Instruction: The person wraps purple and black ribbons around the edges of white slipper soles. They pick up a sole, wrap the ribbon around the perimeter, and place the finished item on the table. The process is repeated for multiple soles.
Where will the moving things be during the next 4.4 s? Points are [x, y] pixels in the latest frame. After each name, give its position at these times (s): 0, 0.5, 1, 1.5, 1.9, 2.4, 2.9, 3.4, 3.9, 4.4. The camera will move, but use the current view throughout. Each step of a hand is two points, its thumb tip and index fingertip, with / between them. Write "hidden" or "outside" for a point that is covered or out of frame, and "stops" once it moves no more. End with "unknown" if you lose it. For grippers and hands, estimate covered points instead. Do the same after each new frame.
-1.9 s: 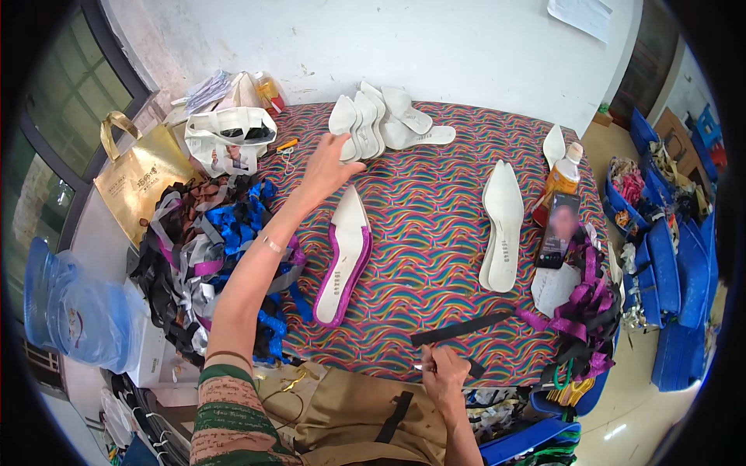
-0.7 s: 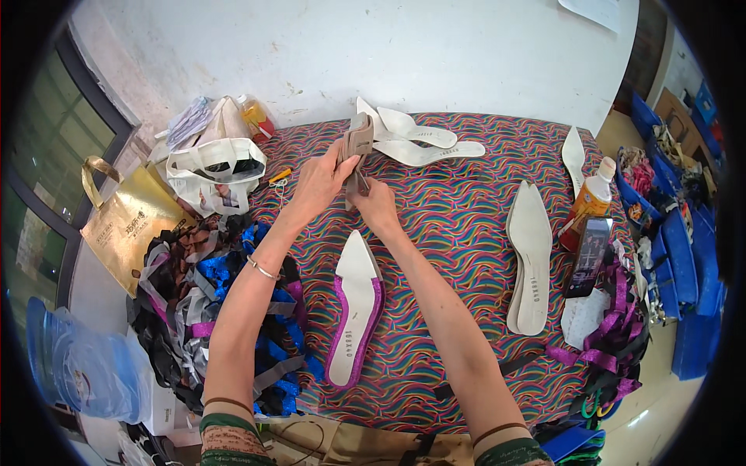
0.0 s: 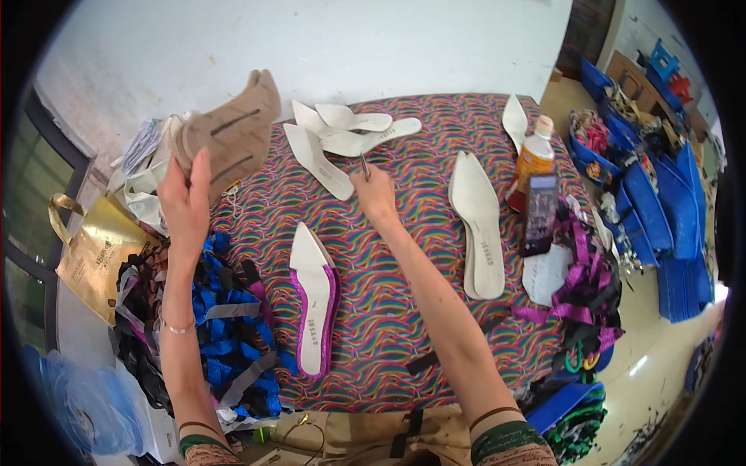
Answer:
stack of white soles: [230, 134] [411, 269] [419, 300] [419, 294] [421, 300] stops
white pointed slipper sole: hidden [384, 264] [397, 298] [394, 292] [397, 302] stops
purple and black ribbon strip: [490, 325] [490, 325] [490, 325] [487, 349] [497, 398] [417, 421] [403, 422] [394, 413] [422, 433] [512, 386]
small metal thread snips: [365, 167] [477, 335] [465, 331] [509, 347] [520, 414] [506, 440] [469, 439] [482, 436] [508, 433] [547, 374]
left hand: [205, 153]/[201, 142] [400, 329]/[418, 294] [412, 352]/[404, 328] [406, 337]/[393, 307] [476, 408]/[485, 404] [370, 387]/[391, 371] [346, 384]/[371, 372] [298, 358]/[322, 342] [421, 397]/[428, 373] [421, 335]/[411, 313]
right hand: [357, 174]/[356, 175] [467, 330]/[460, 324] [453, 340]/[458, 317] [509, 346]/[510, 337] [499, 410]/[503, 403] [485, 440]/[484, 434] [443, 440]/[432, 439] [459, 440]/[454, 435] [489, 438]/[485, 432] [521, 366]/[509, 364]

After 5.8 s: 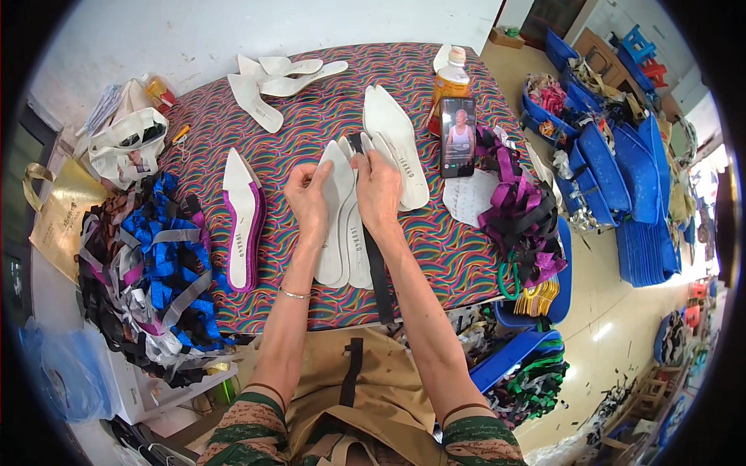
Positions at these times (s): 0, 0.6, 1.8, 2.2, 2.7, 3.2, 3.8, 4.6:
stack of white soles: [346, 216] [337, 216] [347, 220] [361, 207] [357, 223] stops
white pointed slipper sole: [332, 210] [324, 213] [334, 215] [354, 208] [319, 213] [317, 248] [347, 327] [353, 337]
purple and black ribbon strip: [377, 262] [366, 263] [377, 264] [385, 259] [396, 247] [412, 260] [401, 303] [394, 329]
small metal thread snips: [365, 144] [369, 143] [364, 140] [384, 135] [381, 152] [427, 168] [441, 327] [456, 326]
left hand: [327, 164]/[323, 173] [314, 170]/[308, 181] [333, 160]/[321, 183] [302, 186]/[300, 176] [316, 181]/[316, 167] [312, 217]/[327, 216] [351, 313]/[356, 304] [362, 325]/[364, 310]
right hand: [361, 158]/[360, 165] [355, 151]/[351, 158] [354, 144]/[359, 156] [377, 142]/[380, 155] [373, 171]/[384, 174] [442, 179]/[430, 169] [411, 318]/[409, 300] [421, 328]/[412, 332]

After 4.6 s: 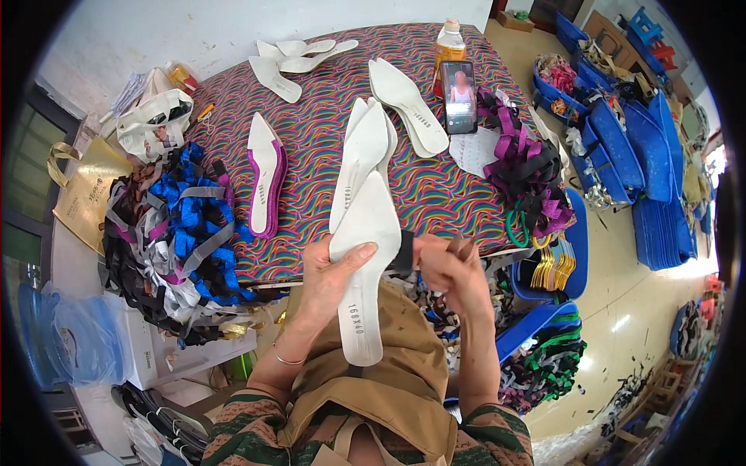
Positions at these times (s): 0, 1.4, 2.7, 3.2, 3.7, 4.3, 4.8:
white pointed slipper sole: [364, 266] [395, 232] [406, 250] [314, 207] [311, 225] [378, 291] [369, 291]
purple and black ribbon strip: [402, 253] [420, 223] [416, 256] [382, 275] [393, 266] [417, 289] [404, 267]
small metal thread snips: [462, 249] hidden hidden [407, 341] [427, 308] [463, 296] [407, 340]
left hand: [371, 247]/[375, 237] [390, 238]/[398, 219] [411, 264]/[416, 258] [326, 198]/[344, 202] [368, 249]/[377, 244] [383, 317]/[370, 297] [397, 254]/[408, 262]
right hand: [428, 252]/[419, 256] [409, 251]/[407, 250] [414, 259]/[415, 247] [400, 316]/[398, 304] [402, 293]/[404, 288] [451, 295]/[443, 281] [400, 312]/[406, 281]

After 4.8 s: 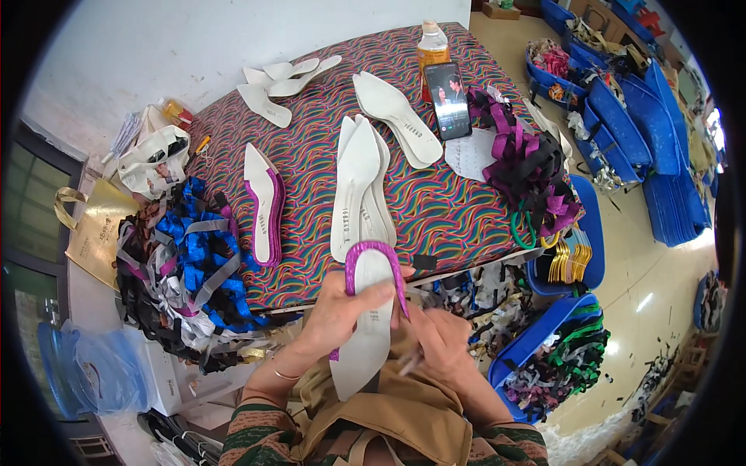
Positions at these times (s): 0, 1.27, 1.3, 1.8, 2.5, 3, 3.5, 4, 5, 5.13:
white pointed slipper sole: [368, 315] [326, 246] [322, 246] [359, 239] [357, 255] [349, 277] [389, 312] [377, 298] [348, 276] [347, 280]
purple and black ribbon strip: [400, 289] [407, 294] [412, 293] [440, 231] stops
small metal thread snips: [411, 360] [442, 320] [455, 318] [433, 290] [400, 251] [429, 274] [438, 253] [429, 274] hidden hidden
left hand: [391, 278]/[404, 283] [336, 218]/[357, 222] [328, 212]/[350, 216] [342, 207]/[356, 210] [333, 225]/[352, 223] [360, 251]/[370, 250] [427, 298]/[428, 289] [388, 269]/[401, 281] [368, 258]/[389, 219] [339, 236]/[400, 220]
right hand: [404, 331]/[404, 302] [420, 318]/[419, 314] [424, 320]/[424, 318] [508, 201]/[506, 200] [412, 262]/[401, 261] [402, 275]/[412, 285] [409, 259]/[409, 265] [401, 274]/[410, 272] [410, 290]/[416, 292] [409, 302]/[420, 311]

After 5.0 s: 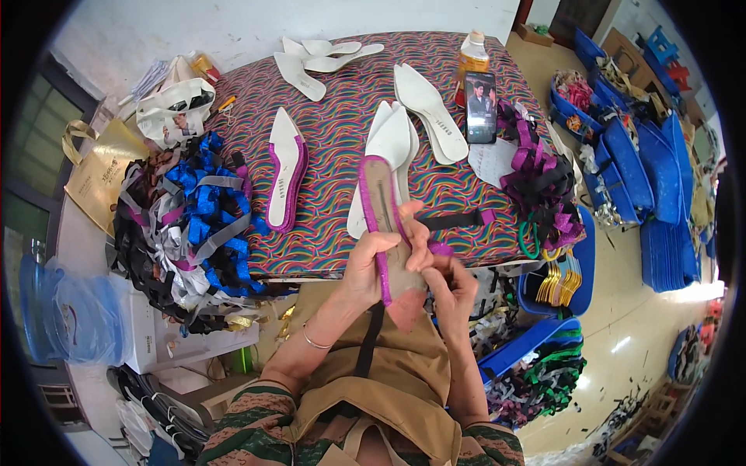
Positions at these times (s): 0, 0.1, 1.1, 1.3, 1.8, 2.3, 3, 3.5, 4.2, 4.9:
white pointed slipper sole: [390, 239] [393, 241] [303, 166] [333, 159] [351, 161] stops
purple and black ribbon strip: [452, 221] [452, 221] [452, 221] [452, 221] [452, 229] [426, 220] [423, 238] [422, 231] hidden hidden
small metal thread snips: hidden hidden [487, 264] [475, 264] [480, 219] [533, 267] [533, 286] [510, 292] [583, 264] [613, 187]
tangle of purple and black ribbons: [540, 184] [540, 184] [540, 184] [540, 184] [540, 184] [540, 184] [540, 184] [540, 184] [540, 184] [554, 177]
left hand: [395, 234]/[418, 202] [373, 207]/[431, 204] [276, 214]/[275, 186] [338, 231]/[339, 205] [427, 263]/[432, 246] [338, 172]/[345, 178] [347, 190]/[356, 187] [357, 177]/[360, 181] [376, 238]/[377, 244] [496, 199]/[499, 189]
right hand: [423, 275]/[428, 278] [420, 286]/[428, 297] [465, 252]/[462, 248] [461, 250]/[458, 248] [482, 216]/[486, 206] [522, 260]/[517, 258] [520, 280]/[518, 285] [506, 290]/[500, 301] [575, 250]/[571, 260] [587, 186]/[598, 157]

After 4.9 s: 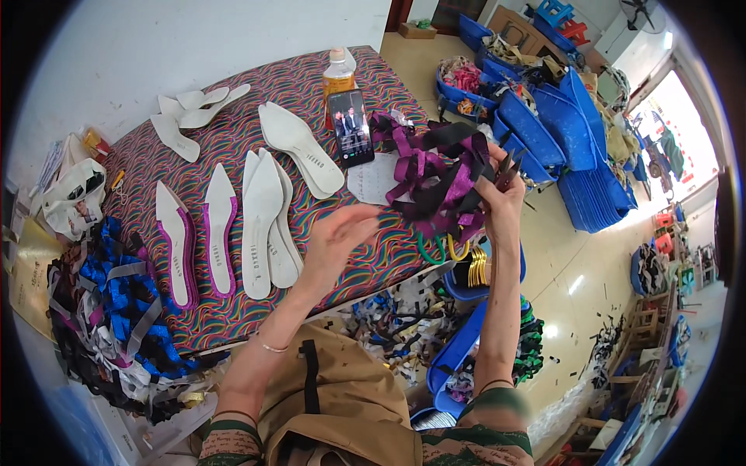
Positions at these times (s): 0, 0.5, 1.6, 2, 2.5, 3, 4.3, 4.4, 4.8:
small metal thread snips: [507, 172] [521, 160] [485, 171] [431, 237] [550, 176] [588, 186] [225, 312] [231, 319] [166, 358]
tangle of purple and black ribbons: [441, 177] [414, 181] [405, 184] [423, 172] stops
long purple and black ribbon: hidden [363, 185] [351, 233] [370, 250] [329, 209] [290, 247] [142, 353] [135, 357] [130, 411]
left hand: [374, 227]/[377, 214] [343, 187]/[357, 179] [325, 224]/[335, 213] [351, 240]/[355, 232] [136, 224]/[140, 221] [71, 292]/[68, 287] unknown
right hand: [476, 180]/[483, 146] [491, 167]/[489, 143] [465, 177]/[469, 168] [397, 237]/[396, 229] [537, 163]/[539, 168] [593, 181]/[589, 176] [212, 326]/[199, 299] [209, 323]/[204, 294] [158, 374]/[137, 332]

